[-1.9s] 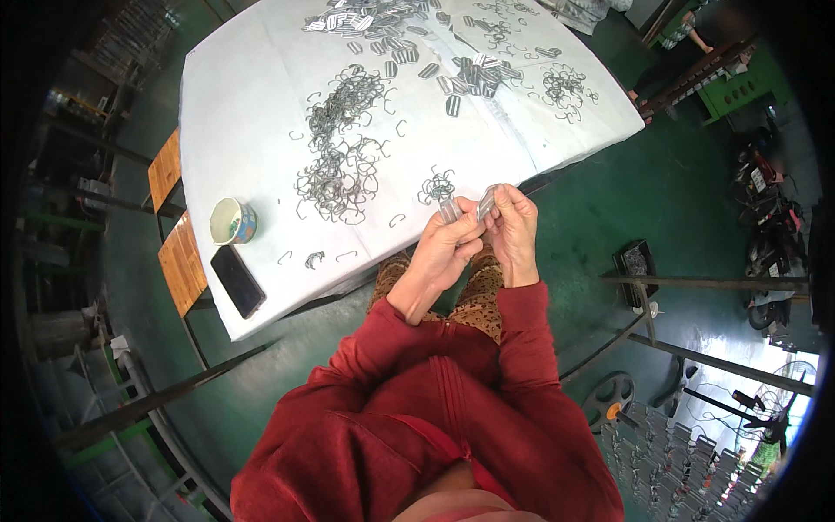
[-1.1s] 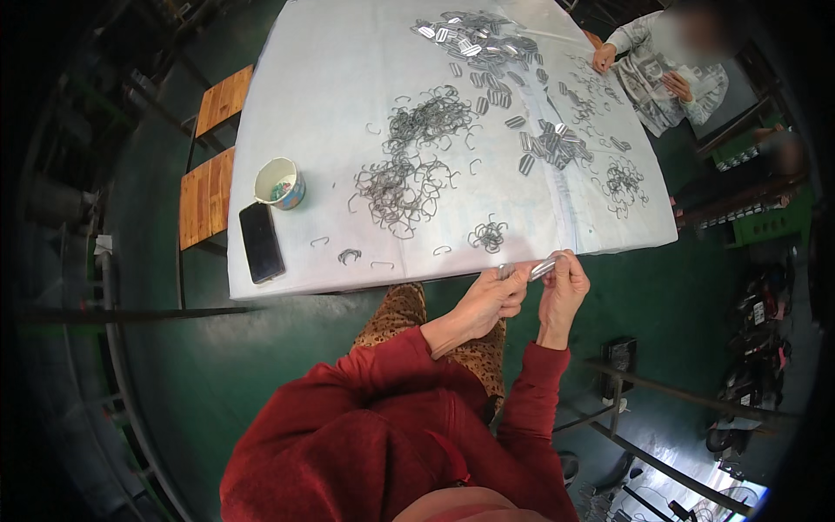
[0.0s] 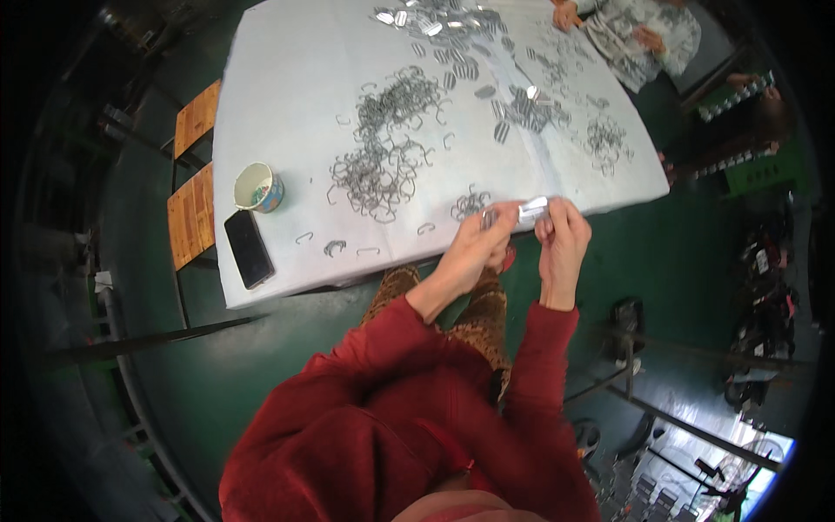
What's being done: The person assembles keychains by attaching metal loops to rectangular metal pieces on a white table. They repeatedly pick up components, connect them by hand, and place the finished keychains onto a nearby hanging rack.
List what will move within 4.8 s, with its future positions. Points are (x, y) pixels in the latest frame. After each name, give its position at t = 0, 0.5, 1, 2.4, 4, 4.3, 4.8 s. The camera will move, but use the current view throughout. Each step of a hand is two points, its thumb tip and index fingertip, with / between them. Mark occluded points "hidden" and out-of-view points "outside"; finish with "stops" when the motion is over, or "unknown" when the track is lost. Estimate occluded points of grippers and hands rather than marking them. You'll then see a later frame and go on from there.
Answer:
slotted rectangular metal plate: (532, 209) (519, 211) (485, 234) (441, 261) hidden hidden (525, 226)
slotted rectangular metal plate: (489, 218) (471, 217) (451, 237) (411, 263) hidden hidden (493, 222)
left hand: (508, 210)/(519, 222) (499, 215)/(499, 218) (478, 237)/(482, 229) (433, 264)/(430, 258) (536, 158)/(543, 137) (508, 250)/(511, 227) (514, 234)/(509, 222)
right hand: (556, 199)/(545, 209) (538, 197)/(529, 210) (503, 217)/(492, 216) (461, 252)/(443, 244) (567, 131)/(549, 130) (553, 217)/(542, 204) (551, 208)/(523, 208)

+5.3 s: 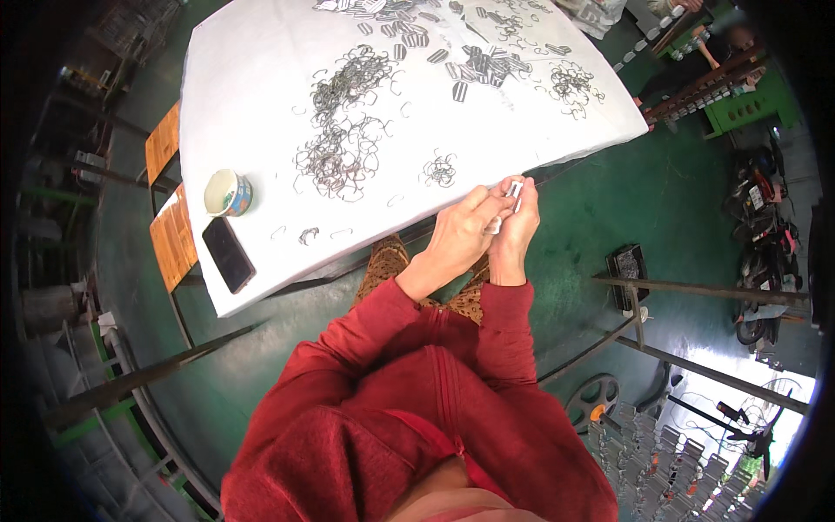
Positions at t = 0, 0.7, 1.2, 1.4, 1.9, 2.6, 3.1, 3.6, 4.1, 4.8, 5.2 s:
slotted rectangular metal plate: (513, 196) (499, 196) (493, 196) (502, 194) (504, 194) (495, 189) (505, 189) (486, 188) (489, 190) (469, 202) (497, 179)
slotted rectangular metal plate: (494, 224) (462, 208) (456, 216) (467, 209) (470, 212) (461, 208) (475, 221) (456, 189) (459, 199) (426, 155) (452, 104)
left hand: (501, 215)/(509, 203) (487, 217)/(480, 202) (475, 202)/(473, 198) (487, 198)/(484, 189) (496, 212)/(491, 206) (486, 210)/(485, 203) (490, 211)/(491, 203) (485, 192)/(476, 179) (473, 202)/(480, 184) (449, 157)/(440, 146) (463, 120)/(450, 98)
right hand: (533, 181)/(510, 185) (511, 169)/(492, 184) (510, 171)/(490, 182) (517, 174)/(498, 177) (524, 177)/(499, 185) (512, 169)/(487, 180) (520, 173)/(497, 185) (500, 165)/(479, 176) (509, 168)/(484, 175) (484, 178)/(461, 190) (491, 178)/(494, 164)

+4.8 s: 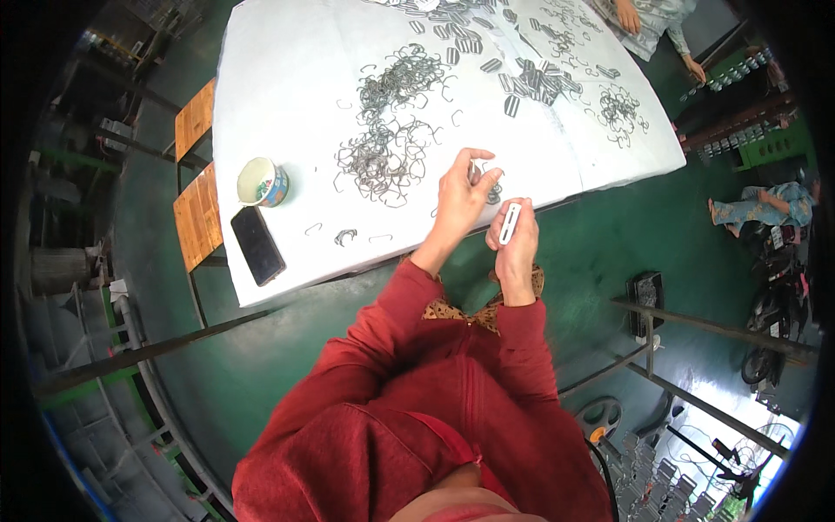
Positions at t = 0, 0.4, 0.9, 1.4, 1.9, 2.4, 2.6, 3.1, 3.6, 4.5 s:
slotted rectangular metal plate: (510, 223) (539, 202) (550, 190) (552, 204) (558, 208) (556, 199) (558, 201) (566, 205) (566, 213) (556, 209)
slotted rectangular metal plate: (475, 174) (500, 119) (510, 132) stops
small bent wire loop: hidden hidden hidden hidden hidden (506, 164) (524, 187) (553, 220) (560, 221) (551, 215)
left hand: (495, 175)/(487, 163) (507, 136)/(495, 111) (448, 116)/(445, 114) (506, 166)/(508, 160) (494, 169)/(491, 164) (497, 165)/(502, 160) (521, 188)/(521, 181) (547, 212)/(547, 214) (554, 217)/(554, 221) (545, 211)/(544, 216)
right hand: (528, 200)/(503, 210) (534, 201)/(537, 186) (555, 187)/(549, 182) (558, 203)/(558, 195) (571, 203)/(563, 200) (558, 198)/(562, 191) (562, 201)/(567, 195) (573, 217)/(575, 217) (568, 226)/(575, 226) (565, 224)/(571, 213)

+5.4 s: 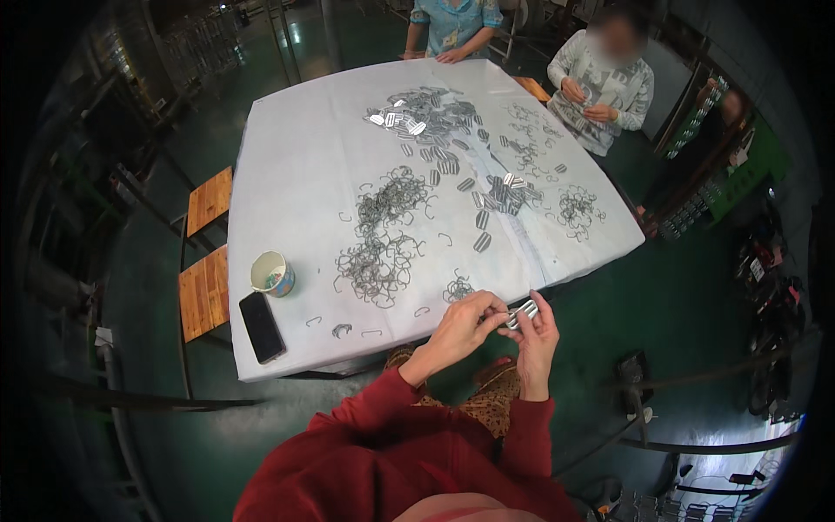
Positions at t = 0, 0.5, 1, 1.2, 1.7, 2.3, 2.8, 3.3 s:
slotted rectangular metal plate: (523, 312) (516, 297) (511, 303) (512, 301) (516, 303) (514, 284) stops
small bent wire loop: (509, 318) (502, 310) (504, 316) (507, 313) (508, 317) (507, 302) (506, 289) (507, 294)
left hand: (503, 316)/(500, 309) (491, 309)/(491, 303) (498, 323)/(497, 320) (502, 319)/(501, 316) (502, 320)/(499, 310) (486, 300)/(485, 299) (499, 289)/(497, 294) (502, 293)/(499, 296)
right hand: (520, 312)/(528, 291) (512, 304)/(508, 299) (506, 307)/(506, 304) (510, 310)/(507, 305) (514, 304)/(514, 301) (513, 283)/(512, 279) (511, 292)/(517, 275) (513, 294)/(521, 278)

